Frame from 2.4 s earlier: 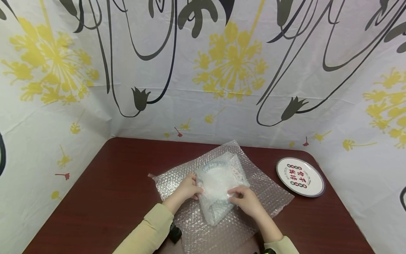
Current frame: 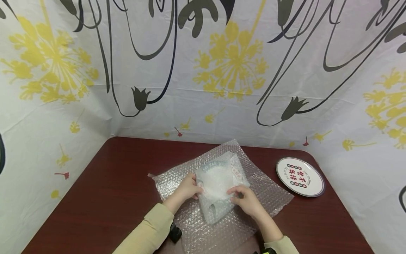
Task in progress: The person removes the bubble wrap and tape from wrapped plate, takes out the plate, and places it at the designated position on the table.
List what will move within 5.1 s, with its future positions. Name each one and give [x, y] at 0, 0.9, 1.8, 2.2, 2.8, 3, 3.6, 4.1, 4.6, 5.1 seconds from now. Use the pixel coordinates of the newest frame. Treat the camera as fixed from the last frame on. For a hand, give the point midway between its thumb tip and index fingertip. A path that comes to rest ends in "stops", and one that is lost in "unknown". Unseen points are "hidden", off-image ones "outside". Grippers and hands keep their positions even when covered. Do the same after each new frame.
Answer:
left hand: [204, 187] [204, 187] [203, 186] [203, 185] [206, 186] [207, 185] [207, 184] [205, 181] [205, 179] [202, 178]
right hand: [233, 197] [234, 197] [237, 198] [237, 199] [237, 198] [238, 198] [236, 197] [236, 194] [243, 190] [245, 186]

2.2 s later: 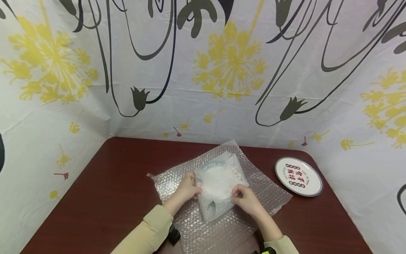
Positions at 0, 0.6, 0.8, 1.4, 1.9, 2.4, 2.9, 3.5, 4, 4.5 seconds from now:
right hand: [236, 198] [236, 198] [237, 198] [235, 196] [235, 194] [242, 190] [243, 186] [244, 184] [247, 183] [250, 181]

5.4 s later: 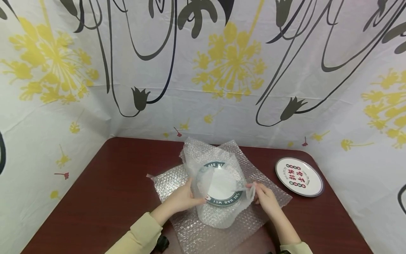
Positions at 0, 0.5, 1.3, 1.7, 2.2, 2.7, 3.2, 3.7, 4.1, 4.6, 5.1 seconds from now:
left hand: [202, 187] [199, 188] [192, 189] [187, 191] [179, 203] [171, 187] [169, 188] stops
right hand: [254, 184] [255, 185] [254, 191] [254, 196] [256, 203] [260, 204] [264, 202] [269, 199] [273, 198] [277, 196] [278, 197]

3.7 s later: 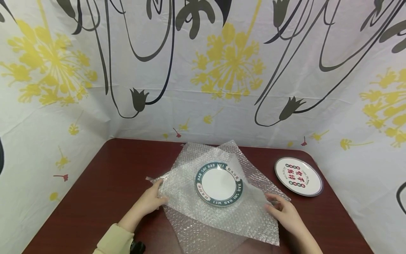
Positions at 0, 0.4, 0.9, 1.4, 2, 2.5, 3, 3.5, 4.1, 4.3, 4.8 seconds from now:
right hand: [268, 199] [272, 198] [277, 196] [278, 197] [275, 201] [274, 201] [273, 201] [273, 202] [273, 202] [272, 201] [267, 190]

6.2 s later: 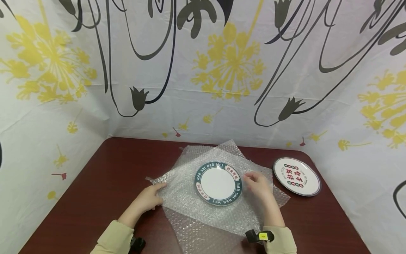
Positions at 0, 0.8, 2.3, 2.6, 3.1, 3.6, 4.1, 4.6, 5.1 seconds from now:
white plate with teal rim: [218, 183] [218, 183] [218, 183] [219, 183] [219, 183] [222, 182] [227, 177] [232, 174] [237, 171]
right hand: [248, 176] [244, 182] [242, 185] [243, 186] [244, 187] [246, 187] [250, 184] [254, 182] [260, 180]

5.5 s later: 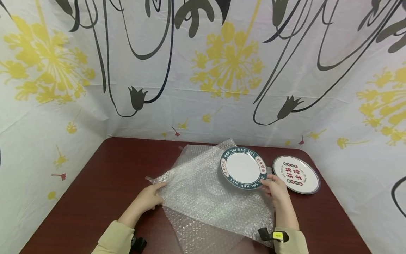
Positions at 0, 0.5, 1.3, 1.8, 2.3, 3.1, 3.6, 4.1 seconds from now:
white plate with teal rim: [244, 168] [251, 166] [266, 164] [277, 164] [286, 166] [297, 170] [298, 173] [297, 176]
right hand: [266, 178] [273, 178] [286, 179] [294, 180] [301, 183] [310, 188] [311, 191] [310, 192]

